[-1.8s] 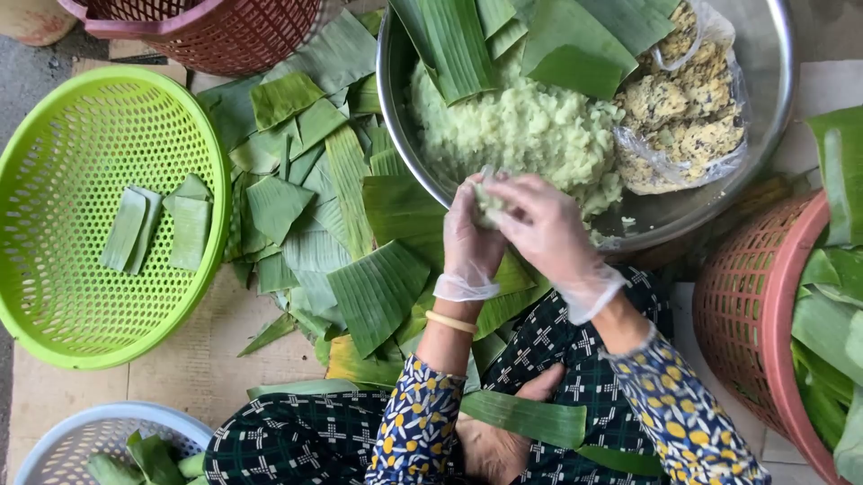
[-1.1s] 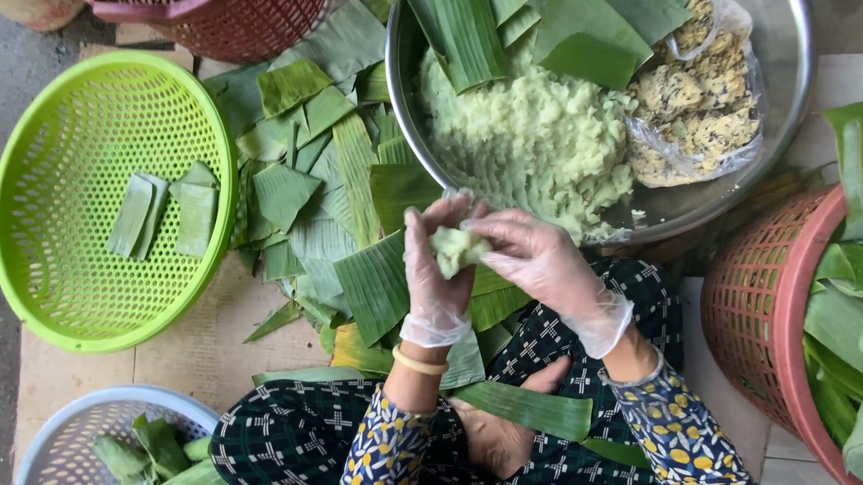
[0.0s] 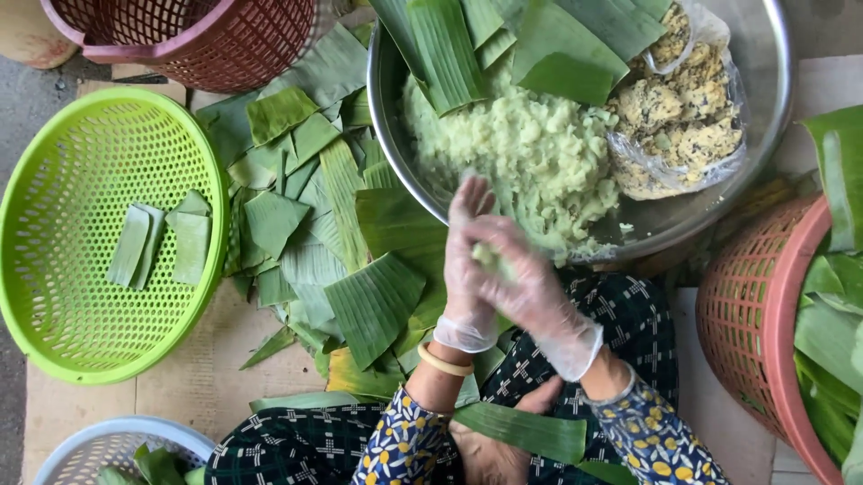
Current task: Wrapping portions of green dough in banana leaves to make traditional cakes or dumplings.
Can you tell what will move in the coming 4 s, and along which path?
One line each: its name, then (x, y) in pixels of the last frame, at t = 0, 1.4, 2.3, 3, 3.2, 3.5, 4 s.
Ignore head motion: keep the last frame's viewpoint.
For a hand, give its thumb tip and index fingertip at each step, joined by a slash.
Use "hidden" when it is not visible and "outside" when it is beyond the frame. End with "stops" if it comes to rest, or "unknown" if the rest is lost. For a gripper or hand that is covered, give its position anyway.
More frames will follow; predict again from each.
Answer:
pale green dough portion: (484, 255) (521, 230) (419, 287) (374, 295) hidden hidden hidden
ribbed banana leaf piece: (440, 54) (425, 289) (413, 241) (357, 269) (380, 253) (370, 250) (378, 253)
left hand: (487, 218)/(471, 171) (410, 276)/(417, 259) (416, 291)/(401, 267) (322, 274)/(364, 230) (346, 266)/(375, 241) (351, 258)/(371, 245) (349, 250)/(388, 251)
right hand: (489, 235)/(477, 210) (524, 201)/(517, 192) (418, 270)/(406, 263) (407, 289)/(390, 247) (413, 299)/(378, 261) (400, 299)/(379, 266) (392, 301)/(378, 272)

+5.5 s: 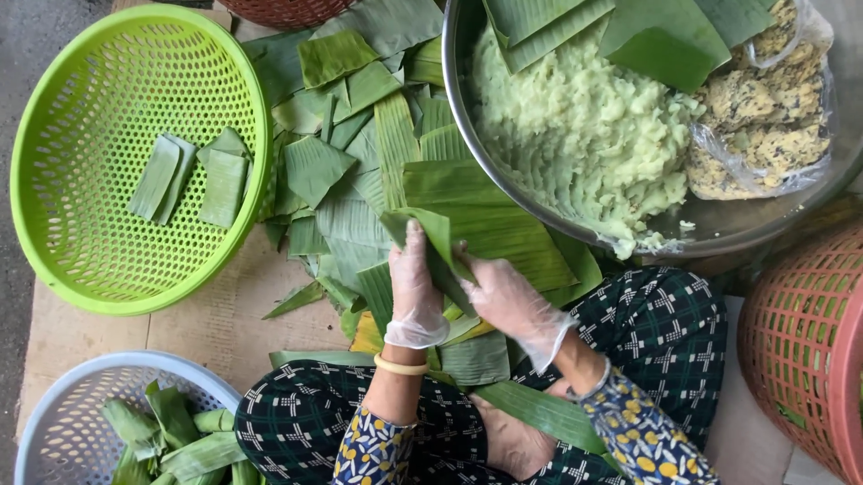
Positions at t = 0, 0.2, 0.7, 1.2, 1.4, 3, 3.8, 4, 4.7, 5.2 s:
ribbed banana leaf piece: (434, 247) (430, 240) (438, 255) (448, 269) (450, 273) hidden hidden hidden (206, 421) (206, 421)
left hand: (413, 216)/(425, 225) (406, 216)/(422, 228) (403, 214)/(434, 237) (412, 228)/(444, 262) (414, 219)/(443, 255) (433, 240)/(418, 206) (438, 245)/(437, 220) (440, 243)/(439, 221) (339, 240)/(315, 214) (418, 243)/(410, 219)
right hand: (450, 280)/(439, 266) (444, 275)/(442, 246) (439, 278)/(443, 264) (442, 288)/(453, 264) (457, 277)/(449, 274) (592, 220)/(588, 206) (576, 214)/(572, 216) (610, 215)/(589, 183) (601, 217)/(589, 212) (600, 244)/(597, 219)

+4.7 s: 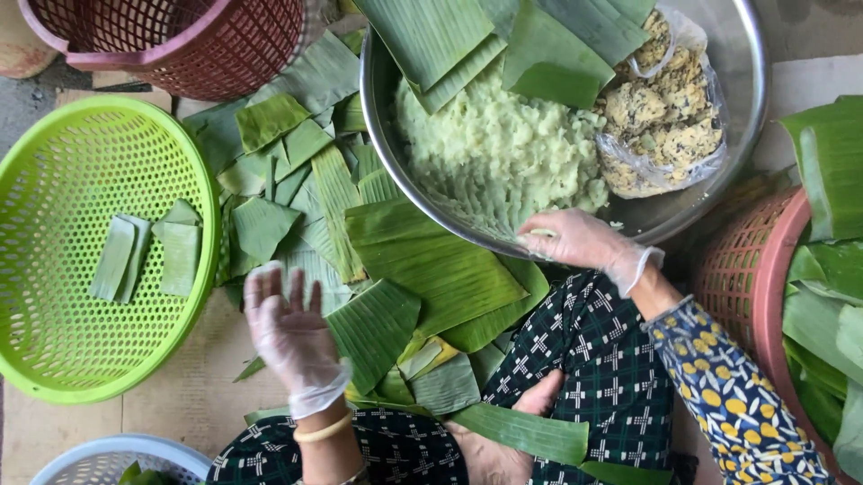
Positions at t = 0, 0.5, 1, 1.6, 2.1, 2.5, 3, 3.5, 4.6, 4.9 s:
pale green dough portion: (542, 236) (544, 250) (425, 281) (397, 282) (410, 276) (399, 284) (399, 297) (415, 305) (400, 287) (397, 279)
left hand: (273, 294)/(248, 273) (355, 285)/(347, 262) (390, 256)/(405, 237) (372, 261)/(381, 239) (392, 268)/(404, 252) (393, 267)/(393, 257) (372, 275)/(410, 245) (406, 271)/(415, 253) (368, 269)/(401, 239) (394, 274)/(389, 238)
right hand: (528, 233)/(519, 230) (528, 259)/(525, 235) (408, 273)/(410, 256) (404, 292)/(385, 249) (414, 290)/(393, 279) (466, 242)/(452, 219) (395, 307)/(402, 296) (531, 236)/(534, 238) (405, 285)/(392, 276) (447, 268)/(428, 228)

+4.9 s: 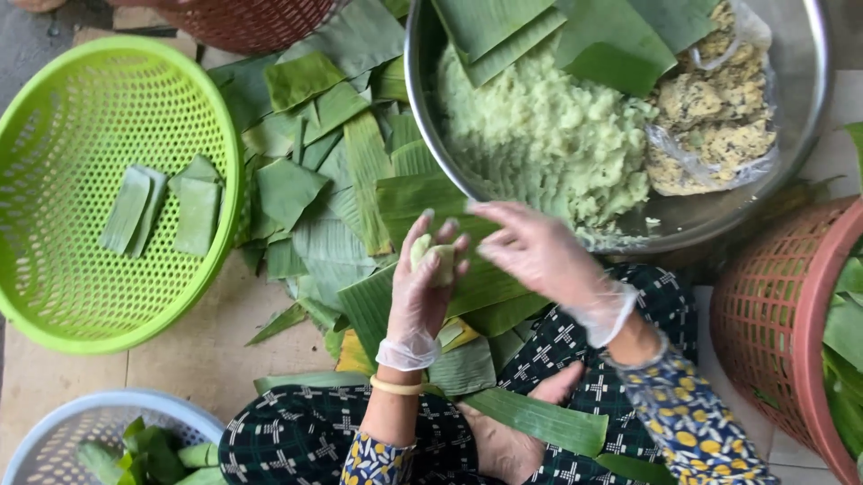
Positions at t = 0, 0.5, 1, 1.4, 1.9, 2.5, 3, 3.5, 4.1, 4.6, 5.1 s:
pale green dough portion: (431, 257) (438, 263) (442, 262) (435, 267) (469, 258) (540, 172) (548, 177) (555, 181) (555, 178) (472, 251) (465, 243)
pinch of yellow filling: hidden hidden hidden hidden (685, 100) (554, 163) (551, 172) (553, 179) (517, 212) (479, 248) hidden
left hand: (432, 251)/(425, 215) (435, 253)/(440, 234) (442, 255)/(446, 236) (435, 260)/(439, 239) (481, 244)/(481, 217) (505, 151)/(530, 136) (511, 150)/(539, 138) (521, 150)/(544, 140) (524, 167)/(531, 147) (440, 216)/(462, 193) (463, 219)/(460, 207)
right hand: (488, 249)/(472, 207) (697, 104)/(693, 68) (669, 105)/(671, 87) (661, 97)/(660, 97) (676, 112)/(684, 94) (557, 178)/(542, 156) (574, 174)/(553, 167) (593, 145)/(577, 121) (566, 188)/(556, 148) (500, 260)/(498, 220) (479, 278)/(474, 254)

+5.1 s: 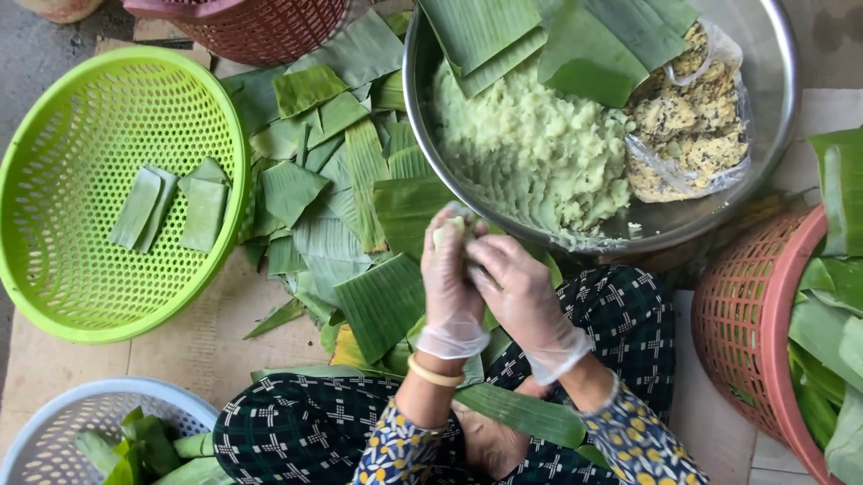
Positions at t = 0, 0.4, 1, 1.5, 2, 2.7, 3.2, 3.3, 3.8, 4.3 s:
pale green dough portion: (452, 236) (443, 222) (555, 226) (522, 227) (491, 249) (453, 276) (474, 258) (477, 248) (460, 268) (446, 281)
smooth banana leaf piece: (591, 57) (591, 57) (564, 100) (484, 225) (460, 258) (444, 260) (465, 272) (477, 263) (469, 286) (436, 261)
left hand: (451, 213)/(449, 203) (420, 200)/(424, 183) (561, 136)/(539, 115) (492, 220)/(504, 220) (428, 238)/(455, 226) (431, 239)/(464, 235) (444, 239)/(482, 246) (447, 240)/(480, 248) (441, 234)/(464, 239) (428, 222)/(452, 226)
right hand: (463, 268)/(459, 244) (547, 206)/(557, 148) (570, 211)/(563, 199) (521, 230)/(529, 185) (459, 288)/(437, 231) (466, 304)/(456, 265) (492, 231)/(485, 213) (500, 229)/(490, 215) (479, 245)/(459, 231) (460, 267)/(452, 222)

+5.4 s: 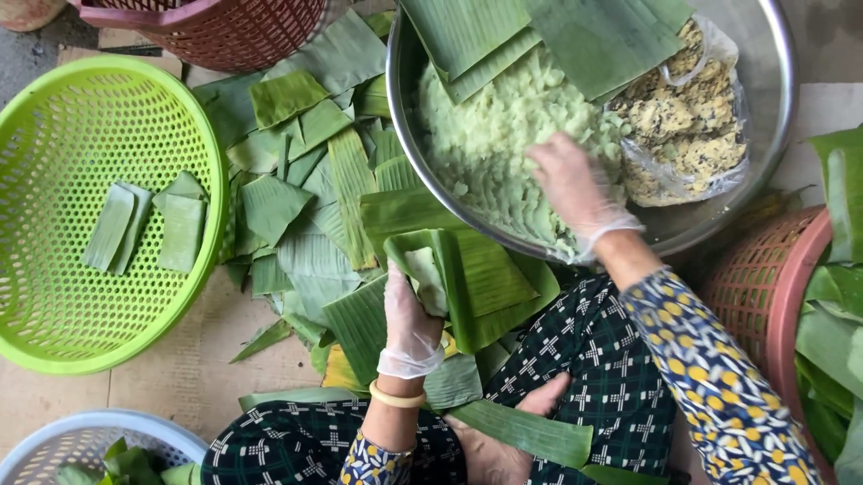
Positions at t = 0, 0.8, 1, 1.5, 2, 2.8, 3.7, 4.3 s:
pale green dough portion: (426, 276) (424, 277) (433, 277) (435, 275) (427, 283) (435, 292) hidden hidden
left hand: (386, 245)/(416, 259) (378, 254)/(421, 268) (391, 254)/(435, 269) (407, 256)/(434, 256) (374, 240)/(410, 257) (385, 249)/(430, 268) (426, 254)/(423, 246) (437, 263)/(430, 239)
right hand: (533, 171)/(530, 152) (441, 294)/(427, 280) (452, 278)/(433, 271) (457, 292)/(442, 281) (531, 270)/(531, 259) (456, 294)/(431, 259) (436, 303)/(446, 279) (428, 292)/(418, 273)

